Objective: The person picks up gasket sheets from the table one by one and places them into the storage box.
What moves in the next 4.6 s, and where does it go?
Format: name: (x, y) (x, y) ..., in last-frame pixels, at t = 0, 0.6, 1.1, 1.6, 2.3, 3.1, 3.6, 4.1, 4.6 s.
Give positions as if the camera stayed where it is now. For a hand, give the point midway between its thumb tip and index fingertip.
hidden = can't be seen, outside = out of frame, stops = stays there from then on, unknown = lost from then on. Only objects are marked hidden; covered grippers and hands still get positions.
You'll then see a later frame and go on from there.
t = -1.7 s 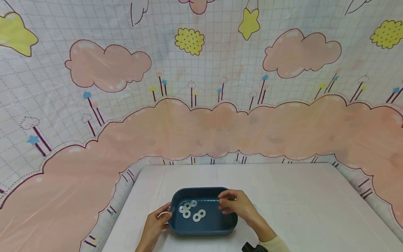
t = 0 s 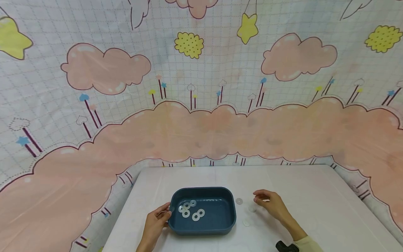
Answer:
silver metal washer gasket: (253, 208) (253, 208) (253, 208) (253, 208) (254, 208) (251, 201) (245, 195) (233, 192) (222, 193)
right hand: (249, 196) (249, 201) (248, 207) (248, 209) (250, 206) (248, 198) (241, 191) (231, 189) (220, 191)

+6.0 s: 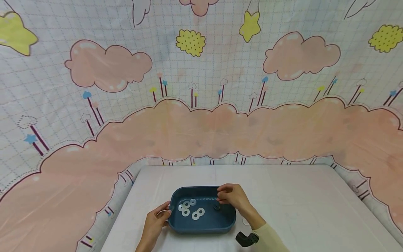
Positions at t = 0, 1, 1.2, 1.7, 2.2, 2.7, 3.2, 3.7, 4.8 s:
right hand: (214, 192) (236, 191) (242, 191) (246, 199) (246, 208) (243, 214) (243, 220) (241, 221) (246, 211)

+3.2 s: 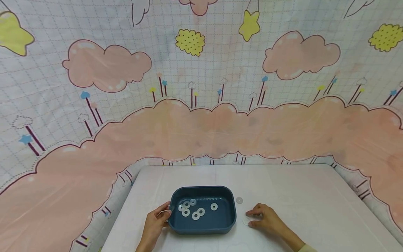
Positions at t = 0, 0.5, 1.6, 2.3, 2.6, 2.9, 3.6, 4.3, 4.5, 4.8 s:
silver metal washer gasket: (247, 221) (247, 221) (250, 216) (244, 201) (237, 199) (229, 198) (212, 207) (206, 220) (207, 222) (207, 224)
right hand: (243, 220) (241, 222) (246, 212) (241, 198) (233, 195) (225, 194) (207, 202) (202, 217) stops

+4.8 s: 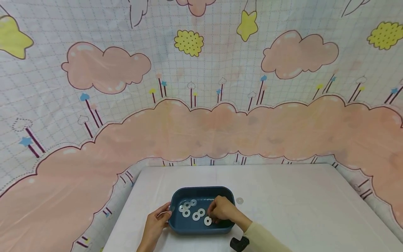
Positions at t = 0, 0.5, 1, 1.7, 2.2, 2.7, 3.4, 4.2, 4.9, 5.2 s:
silver metal washer gasket: (240, 201) (240, 201) (240, 201) (240, 201) (240, 201) (240, 201) (240, 201) (241, 201) (244, 193) (241, 191)
right hand: (205, 215) (209, 207) (221, 195) (239, 186) (240, 189) (236, 193) (235, 198) (237, 200) (239, 191) (237, 189)

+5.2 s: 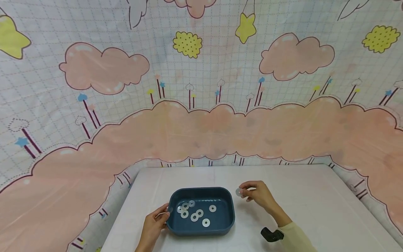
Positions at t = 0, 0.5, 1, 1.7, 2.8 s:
silver metal washer gasket: (239, 193) (230, 191) (213, 199) (197, 207) (186, 224)
right hand: (235, 190) (225, 188) (209, 195) (194, 203) (183, 221)

